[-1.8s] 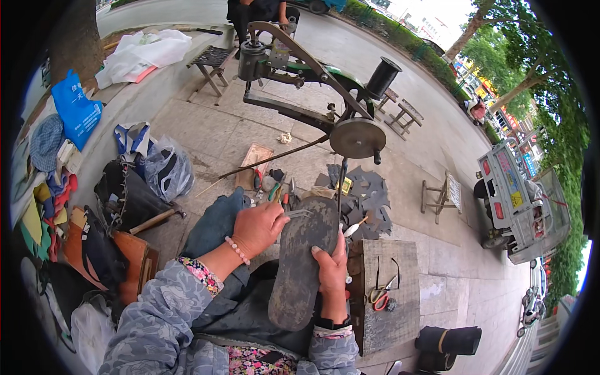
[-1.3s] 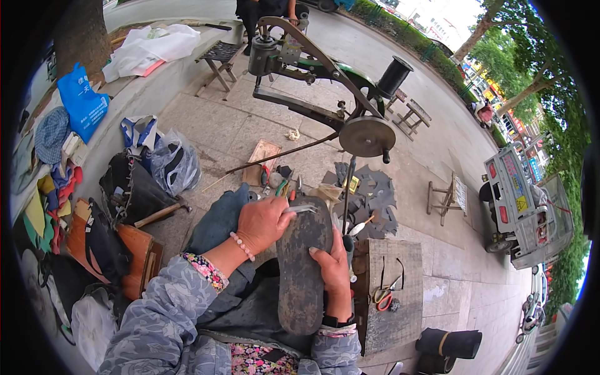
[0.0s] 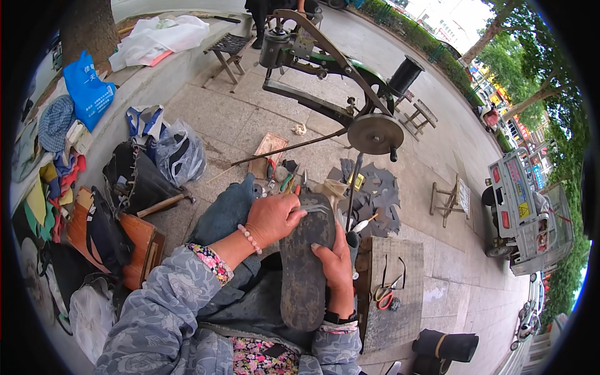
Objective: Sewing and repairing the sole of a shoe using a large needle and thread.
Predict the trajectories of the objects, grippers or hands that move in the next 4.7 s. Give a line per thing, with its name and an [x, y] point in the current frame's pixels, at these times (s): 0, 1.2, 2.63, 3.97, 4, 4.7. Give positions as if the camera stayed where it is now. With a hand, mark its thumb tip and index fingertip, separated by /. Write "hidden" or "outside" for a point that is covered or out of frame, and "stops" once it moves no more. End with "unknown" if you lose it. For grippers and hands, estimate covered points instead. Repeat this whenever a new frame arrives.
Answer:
shoe with worn dark sole: [304, 261] [306, 261] [305, 261] [312, 251] stops
right hand: [316, 247]/[328, 216] [318, 247]/[329, 216] [318, 247]/[330, 216] [329, 244]/[345, 219] stops

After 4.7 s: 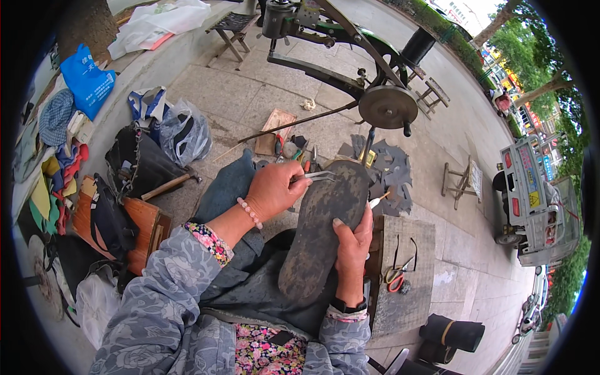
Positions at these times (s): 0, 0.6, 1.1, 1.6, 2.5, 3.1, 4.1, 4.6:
right hand: [338, 223]/[357, 194] [333, 224]/[349, 194] stops

